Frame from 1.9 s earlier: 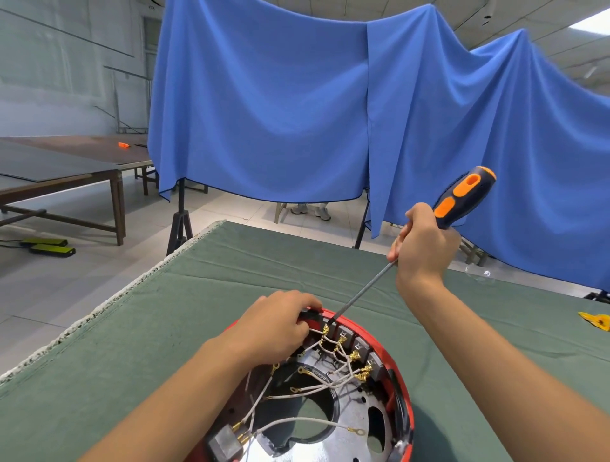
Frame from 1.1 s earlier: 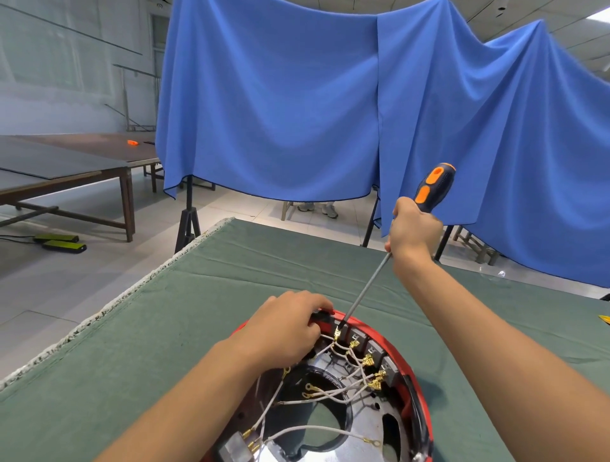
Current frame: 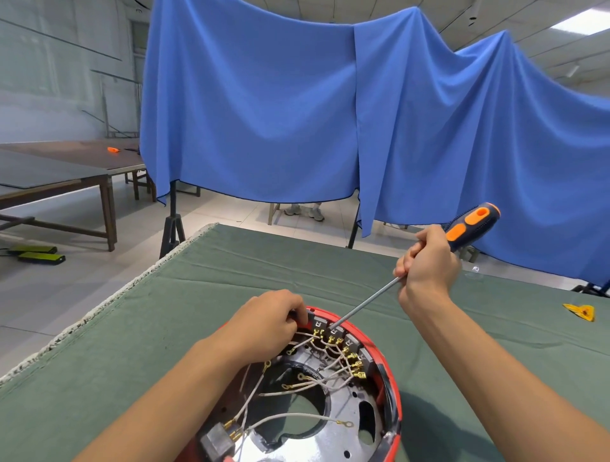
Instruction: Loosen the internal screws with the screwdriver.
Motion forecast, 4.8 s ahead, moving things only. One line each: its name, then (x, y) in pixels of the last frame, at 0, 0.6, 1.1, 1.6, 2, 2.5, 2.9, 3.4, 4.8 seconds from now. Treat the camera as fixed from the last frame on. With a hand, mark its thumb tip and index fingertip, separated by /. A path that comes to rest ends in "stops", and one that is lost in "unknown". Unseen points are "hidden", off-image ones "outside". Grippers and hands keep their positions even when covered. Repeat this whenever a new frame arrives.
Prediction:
black and orange screwdriver: (454, 236) (481, 275) (479, 288) (481, 294) (475, 299) (456, 298) (467, 280) (472, 277) (468, 274)
left hand: (288, 315)/(306, 319) (298, 327)/(294, 331) (309, 330)/(300, 340) (303, 334)/(308, 328) (303, 338)/(318, 323) (304, 335)/(313, 308) (303, 336)/(318, 295) (303, 335)/(318, 297) (296, 339)/(317, 310)
right hand: (414, 236)/(419, 249) (438, 257)/(433, 276) (434, 267)/(422, 297) (439, 269)/(425, 297) (434, 270)/(414, 300) (415, 268)/(401, 288) (428, 264)/(418, 286) (431, 262)/(427, 286) (427, 262)/(427, 287)

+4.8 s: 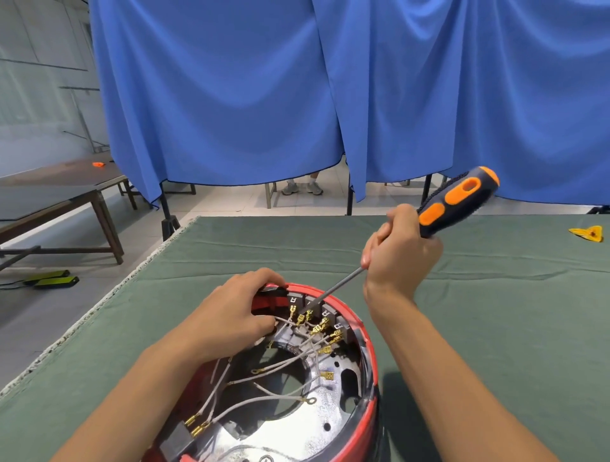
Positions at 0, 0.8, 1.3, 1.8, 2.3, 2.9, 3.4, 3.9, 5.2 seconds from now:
black and orange screwdriver: (430, 216) (431, 223) (434, 226) (441, 226) (458, 223) (446, 224) (437, 223) (488, 213) (497, 204)
round red cooker body: (269, 379) (268, 382) (269, 384) (267, 387) (267, 387) (266, 396) (268, 392) (268, 392) (276, 375)
short white wire with brass terminals: hidden hidden hidden hidden hidden hidden hidden (300, 256) (370, 296)
left hand: (272, 317)/(289, 284) (282, 312)/(282, 323) (282, 312)/(273, 327) (285, 320)/(265, 334) (278, 313)/(287, 309) (300, 342)/(269, 348) (282, 341)/(273, 345) (294, 256)/(294, 264) (292, 295)/(307, 282)
right hand: (386, 212)/(388, 239) (385, 210)/(384, 242) (388, 213)/(382, 244) (396, 215)/(394, 243) (409, 208)/(407, 242) (401, 210)/(396, 241) (393, 213)/(390, 241) (442, 190)/(432, 226) (446, 182)/(429, 219)

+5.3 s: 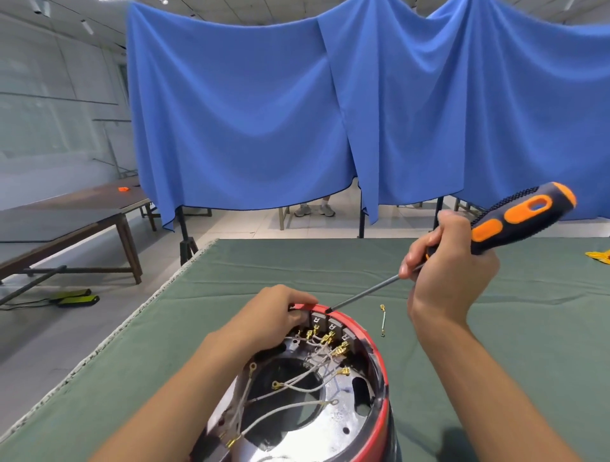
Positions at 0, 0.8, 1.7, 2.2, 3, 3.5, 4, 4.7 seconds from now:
black and orange screwdriver: (482, 233) (443, 252) (430, 230) (428, 242) (427, 241) (456, 231) (445, 239) (448, 239)
round red cooker body: (294, 392) (301, 386) (311, 385) (312, 384) (310, 391) (313, 397) (315, 402) (315, 405)
left hand: (307, 310)/(320, 298) (297, 306)/(311, 300) (297, 314)/(320, 292) (300, 310)/(321, 293) (299, 312)/(322, 292) (302, 316)/(318, 295) (302, 324)/(315, 309) (303, 329)/(316, 288)
right hand: (437, 214)/(423, 250) (407, 232)/(396, 269) (392, 231)/(384, 259) (389, 235)/(381, 261) (396, 243)/(393, 258) (414, 228)/(410, 253) (401, 231)/(401, 254) (411, 234)/(402, 254)

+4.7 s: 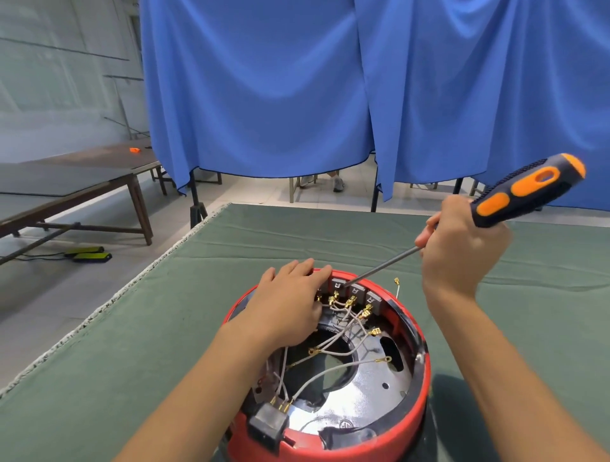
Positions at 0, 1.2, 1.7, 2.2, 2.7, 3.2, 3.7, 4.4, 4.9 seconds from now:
black and orange screwdriver: (488, 209) (473, 200) (476, 198) (487, 191) (473, 196) (455, 210) (490, 185) (499, 182) (514, 194)
left hand: (318, 294)/(333, 255) (318, 292)/(334, 253) (320, 290)/(336, 251) (319, 290)/(335, 252) (320, 290)/(335, 252) (320, 288)/(336, 251) (323, 279)/(335, 283) (338, 299)/(353, 292) (339, 293)/(347, 286)
right hand: (446, 202)/(433, 223) (429, 198)/(418, 222) (440, 199)/(439, 212) (442, 187)/(435, 209) (429, 194)/(422, 219) (423, 209)/(419, 223) (443, 185)/(442, 206) (454, 178)/(444, 207) (468, 187)/(450, 217)

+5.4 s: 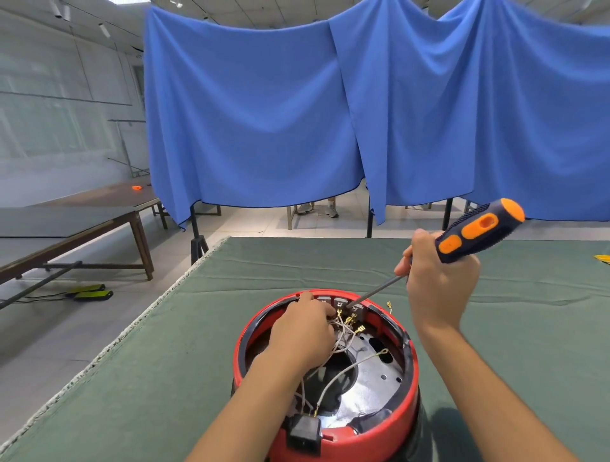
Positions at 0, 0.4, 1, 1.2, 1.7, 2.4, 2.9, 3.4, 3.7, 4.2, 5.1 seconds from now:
black and orange screwdriver: (448, 248) (455, 248) (462, 231) (464, 232) (447, 237) (466, 238) (489, 229) (489, 236) (490, 235) (503, 236) (393, 254)
bent white wire with brass terminals: hidden hidden hidden hidden hidden hidden hidden hidden (347, 339) (358, 331) (343, 271)
left hand: (327, 318)/(334, 304) (326, 318)/(336, 304) (332, 314)/(337, 301) (330, 312)/(335, 301) (329, 313)/(334, 301) (331, 316)/(334, 305) (330, 313)/(335, 309) (338, 304)/(331, 314) (341, 308)/(350, 316) (354, 305)/(356, 314) (313, 253)/(322, 255)
right hand: (418, 233)/(403, 259) (423, 232)/(408, 257) (432, 230)/(422, 246) (434, 232)/(425, 244) (414, 230)/(409, 250) (433, 236)/(429, 248) (450, 224)/(449, 240) (451, 230)/(447, 248) (450, 230)/(449, 246) (459, 229)/(459, 245) (348, 247)/(352, 247)

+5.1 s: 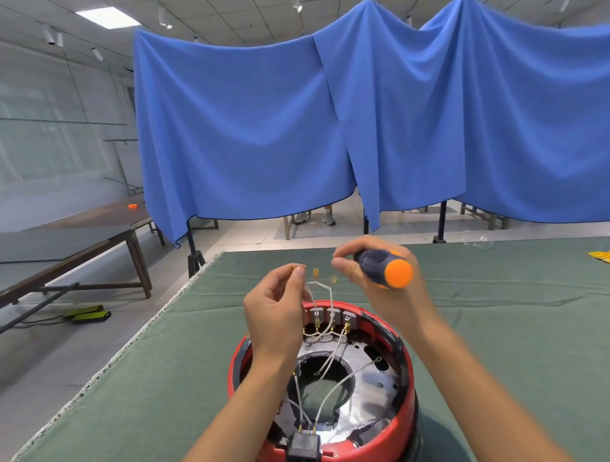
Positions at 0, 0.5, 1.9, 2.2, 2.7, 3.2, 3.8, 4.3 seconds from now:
black and orange screwdriver: (378, 266) (353, 289) (385, 268) (408, 287) (410, 271) (419, 244) (433, 237) (432, 242)
bent white wire with brass terminals: (324, 288) (316, 310) (347, 276) (387, 296) (404, 326) stops
left hand: (300, 268)/(308, 270) (307, 284)/(321, 288) (319, 304)/(331, 307) (322, 316)/(334, 307) (312, 316)/(328, 319) (313, 316)/(324, 311) (314, 314)/(323, 313) (334, 327)/(331, 333)
right hand: (333, 261)/(337, 261) (324, 304)/(325, 301) (354, 278)/(368, 289) (389, 299)/(399, 300) (394, 274)/(401, 278) (374, 237)/(387, 260) (401, 236)/(402, 257) (400, 239)/(404, 258)

